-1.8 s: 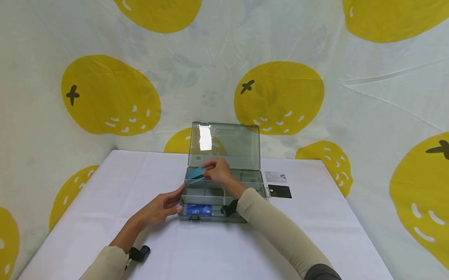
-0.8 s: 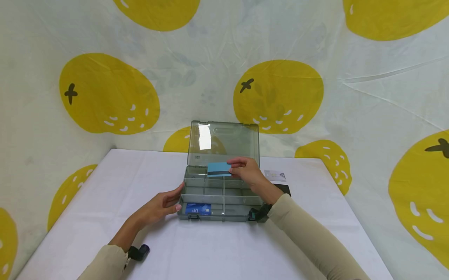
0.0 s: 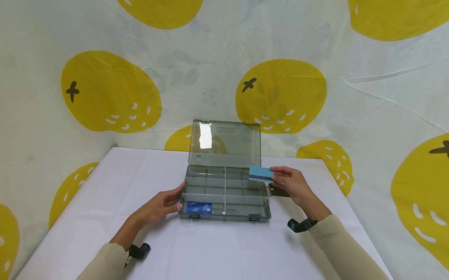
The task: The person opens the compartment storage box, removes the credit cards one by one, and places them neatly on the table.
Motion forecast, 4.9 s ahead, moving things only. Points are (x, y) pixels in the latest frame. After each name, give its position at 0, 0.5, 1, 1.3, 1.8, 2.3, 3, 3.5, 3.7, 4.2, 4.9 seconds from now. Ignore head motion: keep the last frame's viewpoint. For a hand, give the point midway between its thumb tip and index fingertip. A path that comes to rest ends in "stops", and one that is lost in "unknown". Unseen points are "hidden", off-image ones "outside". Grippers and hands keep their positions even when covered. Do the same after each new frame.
teal card with black stripe: (262, 174) (281, 186) (285, 199) (284, 204) stops
right hand: (276, 173) (295, 184) (300, 197) (300, 202) (303, 198) (281, 192) (239, 197) (213, 200) (208, 200) (199, 201) (197, 202)

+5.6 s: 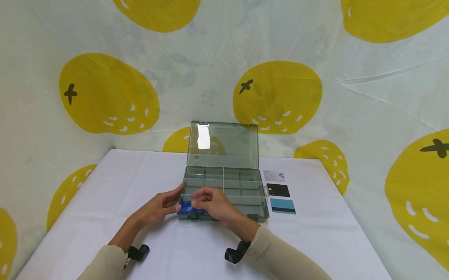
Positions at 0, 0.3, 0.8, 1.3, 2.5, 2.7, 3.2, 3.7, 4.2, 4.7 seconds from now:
dark blue card with white logo: (190, 208) (190, 207) (190, 205) (189, 205) (205, 197) (214, 196) (236, 196) (255, 197) (270, 200) (284, 206)
right hand: (195, 201) (196, 201) (198, 202) (196, 202) (220, 196) (228, 195) (251, 196) (271, 197) (285, 201) (297, 207)

